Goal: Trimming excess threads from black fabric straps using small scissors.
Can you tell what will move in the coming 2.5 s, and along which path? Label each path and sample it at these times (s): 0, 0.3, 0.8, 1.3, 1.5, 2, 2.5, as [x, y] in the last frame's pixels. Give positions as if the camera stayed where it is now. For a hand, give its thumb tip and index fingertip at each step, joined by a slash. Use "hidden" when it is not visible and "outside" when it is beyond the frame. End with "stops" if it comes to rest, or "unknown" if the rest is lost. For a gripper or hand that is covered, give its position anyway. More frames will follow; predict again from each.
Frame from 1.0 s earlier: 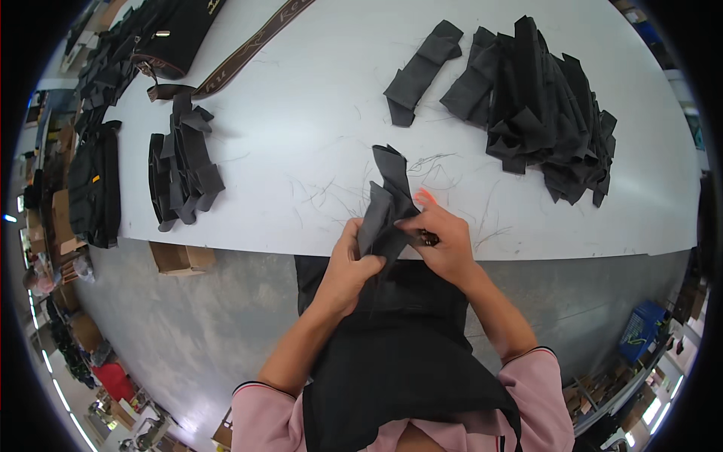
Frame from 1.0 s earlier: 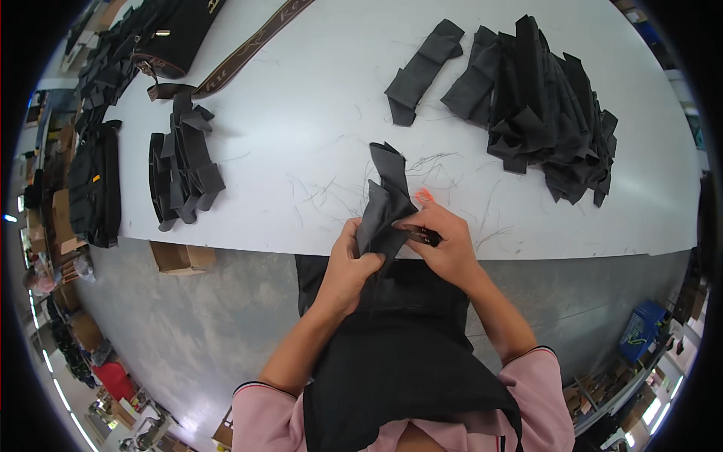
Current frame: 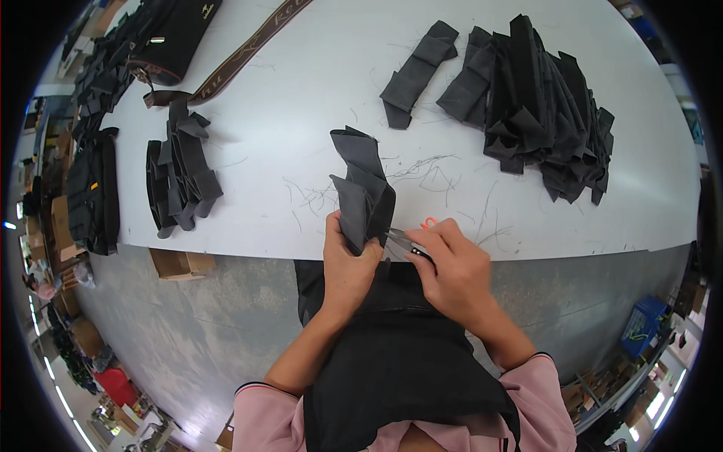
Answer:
black fabric strap: [365, 198] [352, 203] [342, 196] [337, 196] [338, 196] [341, 201] [340, 203]
small thread scissors with orange loop: [412, 246] [416, 227] [397, 270] [391, 281] [389, 281] [403, 278] [384, 259]
left hand: [374, 238]/[357, 211] [371, 226]/[367, 209] [320, 202]/[365, 193] [303, 209]/[353, 187] [301, 208]/[353, 186] [306, 209]/[356, 191] [326, 224]/[369, 203]
right hand: [417, 251]/[414, 235] [396, 241]/[405, 209] [389, 276]/[395, 253] [388, 284]/[390, 268] [389, 283]/[390, 269] [395, 280]/[401, 266] [382, 260]/[382, 244]

